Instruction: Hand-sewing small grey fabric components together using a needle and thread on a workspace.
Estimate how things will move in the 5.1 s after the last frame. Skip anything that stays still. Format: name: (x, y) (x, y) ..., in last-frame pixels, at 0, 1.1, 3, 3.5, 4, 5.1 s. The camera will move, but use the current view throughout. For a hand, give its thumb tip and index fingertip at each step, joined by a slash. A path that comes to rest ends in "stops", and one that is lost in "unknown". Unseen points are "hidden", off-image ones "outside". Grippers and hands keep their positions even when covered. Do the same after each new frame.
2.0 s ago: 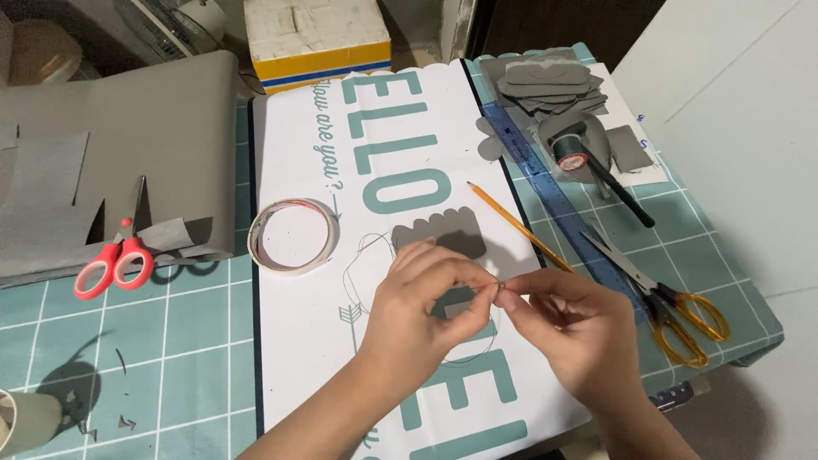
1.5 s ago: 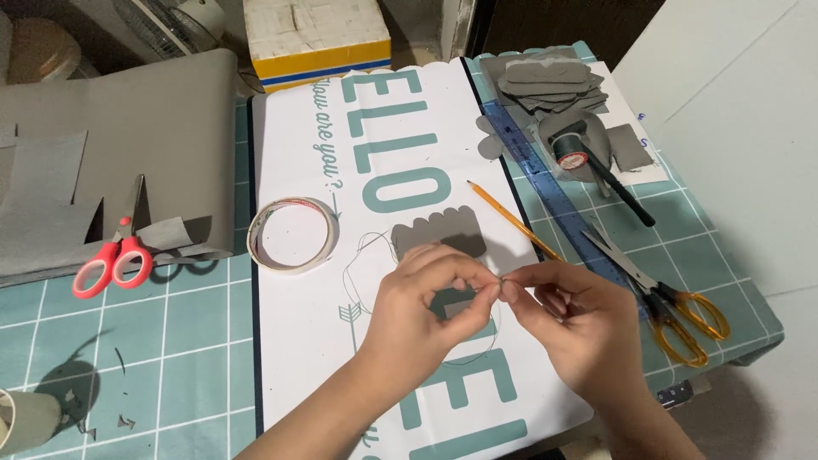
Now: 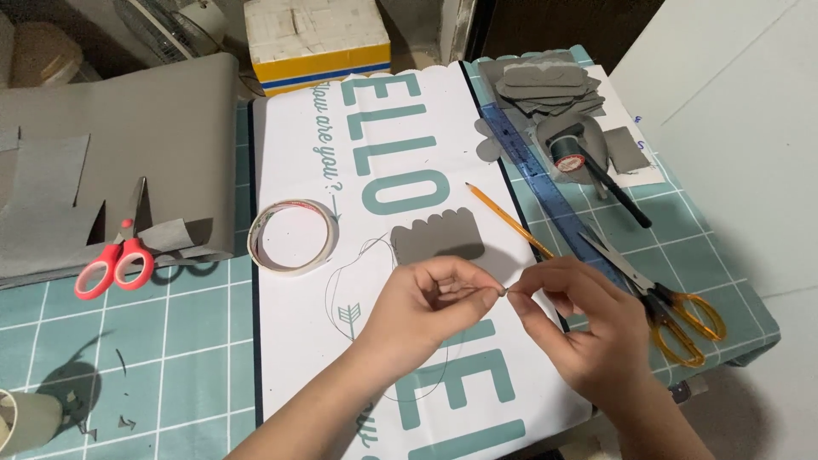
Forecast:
sewing needle with dark thread: (505, 291) (505, 292) (481, 221) (545, 145) (731, 35) (490, 149)
left hand: (493, 296)/(498, 296) (503, 296)/(509, 300) (533, 391)/(518, 412) unknown
right hand: (519, 292)/(525, 300) (515, 287)/(513, 298) (479, 223)/(466, 258) (551, 153)/(555, 170) (694, 37)/(714, 98) (491, 147)/(492, 197)

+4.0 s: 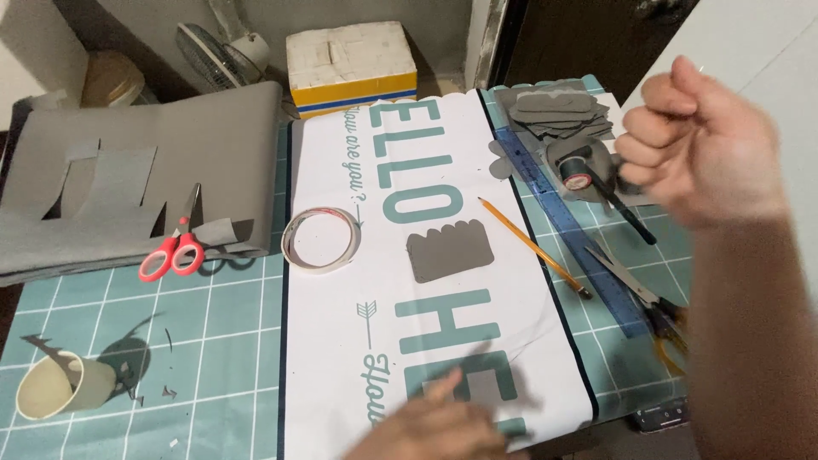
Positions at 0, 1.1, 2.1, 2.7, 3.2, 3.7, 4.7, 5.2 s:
grey scalloped fabric piece: (450, 252) (451, 226) (440, 231) (432, 235) (432, 233) (428, 216) (380, 279) (413, 274)
sewing needle with dark thread: (697, 66) (496, 164) (484, 186) (431, 217) (431, 216) (436, 223) (420, 227) (424, 215)
left hand: (499, 457)/(491, 447) (410, 235)/(423, 228) (411, 221)/(416, 215) (418, 228)/(416, 227) (417, 228)/(414, 229) (406, 224)/(408, 226) (419, 225)/(421, 232) (406, 216)/(411, 217)
right hand: (666, 69)/(686, 120) (497, 163)/(497, 207) (501, 185)/(487, 206) (447, 225)/(440, 229) (447, 227)/(441, 233) (454, 226)/(474, 242) (437, 229)/(430, 231) (440, 224)/(433, 221)

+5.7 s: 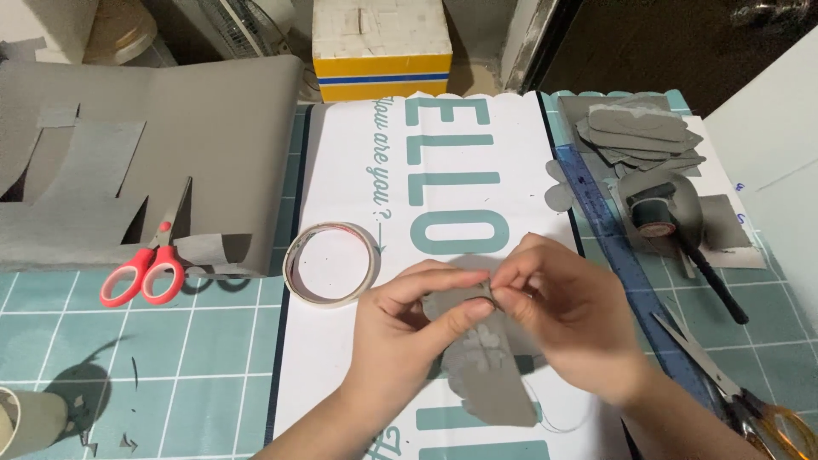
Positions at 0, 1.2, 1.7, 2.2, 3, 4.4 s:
grey scalloped fabric piece: (483, 358) (503, 328) (484, 313) (487, 308) (441, 288) (449, 283)
sewing needle with dark thread: (491, 290) (569, 225) hidden hidden (455, 268) (461, 277)
left hand: (486, 305)/(482, 276) (475, 289)/(468, 289) (465, 290)/(463, 280) (463, 297)/(466, 266) (437, 274)/(440, 261) (427, 288)/(439, 284)
right hand: (497, 290)/(496, 293) (679, 216)/(671, 225) unknown

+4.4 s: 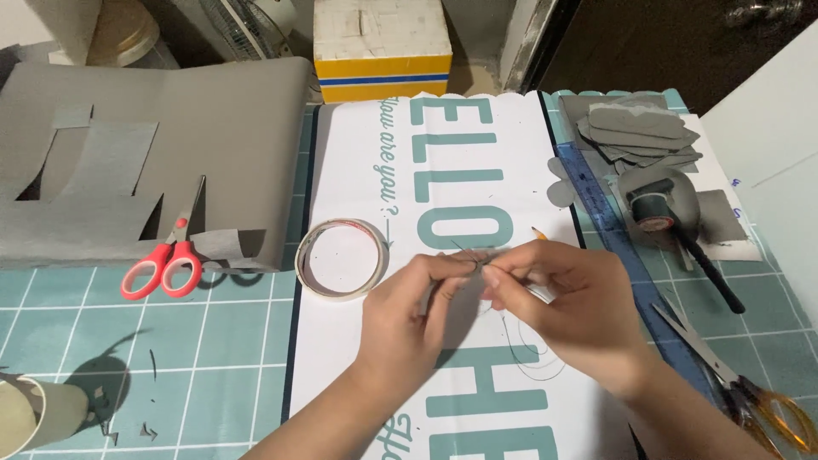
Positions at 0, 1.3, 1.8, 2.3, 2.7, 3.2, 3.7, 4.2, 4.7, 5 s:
grey scalloped fabric piece: (470, 268) (513, 313) (498, 290) (491, 281) (488, 260) (489, 269) (487, 270) (489, 274) (505, 287) (439, 291)
sewing needle with dark thread: (481, 263) outside (735, 168) (623, 212) (528, 249) (490, 257) (488, 256) (495, 267) (529, 234) (477, 293)
left hand: (449, 273)/(461, 269) (470, 274)/(468, 268) (449, 253)/(448, 249) (444, 249)/(439, 236) (455, 260)/(454, 234) (465, 265)/(462, 251) (468, 267)/(464, 251) (459, 289)/(480, 283) (456, 258)/(460, 251) (450, 260)/(465, 275)
right hand: (489, 274)/(486, 287) outside unknown

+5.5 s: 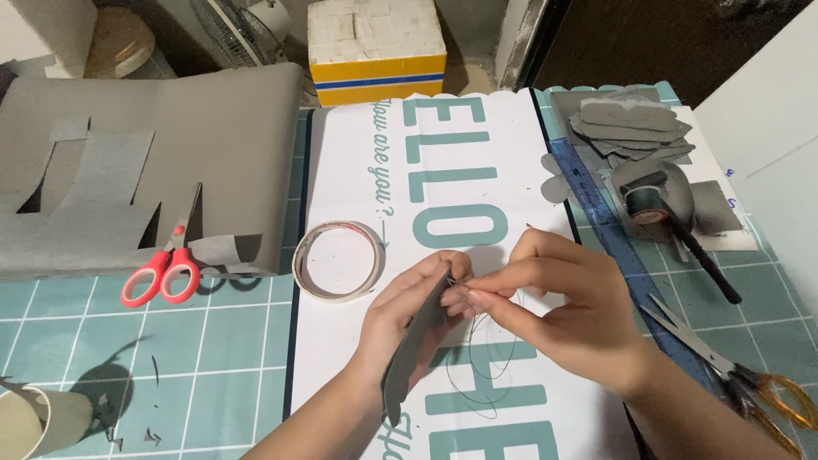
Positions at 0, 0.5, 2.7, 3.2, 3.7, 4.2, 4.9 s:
grey scalloped fabric piece: (415, 340) (453, 345) (456, 242) (477, 262) (480, 266) (479, 262) (479, 237)
sewing needle with dark thread: (460, 284) (471, 275) hidden (503, 237) (481, 256) stops
left hand: (447, 261)/(457, 281) (448, 261)/(456, 270) (416, 238)/(410, 228) (453, 260)/(460, 242) (460, 268)/(468, 251) (459, 270)/(468, 250) (443, 272)/(448, 260)

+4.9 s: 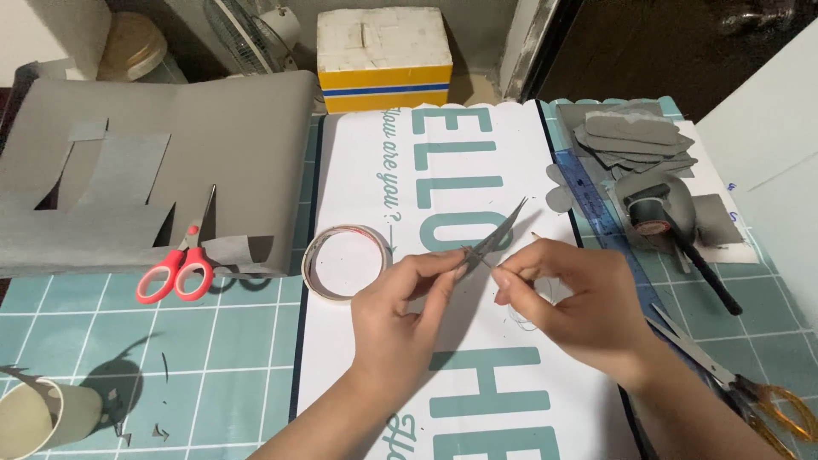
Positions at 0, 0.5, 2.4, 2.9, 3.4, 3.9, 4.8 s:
grey scalloped fabric piece: (488, 243) (500, 278) (493, 290) (480, 277) (482, 281) (483, 277) (423, 339)
sewing needle with dark thread: (487, 263) (495, 268) (795, 188) (493, 263) (492, 263) (491, 270) (468, 291)
left hand: (452, 276)/(457, 265) (466, 290)/(488, 284) (455, 265)/(457, 260) (461, 269)/(466, 254) (464, 270)/(467, 254) (467, 283)/(472, 273) (458, 273)/(466, 285)
right hand: (500, 275)/(501, 296) (500, 281)/(503, 286) (807, 207)/outside (510, 279)/(507, 272) (513, 282)/(513, 280) (506, 286)/(513, 287) (492, 294)/(485, 294)

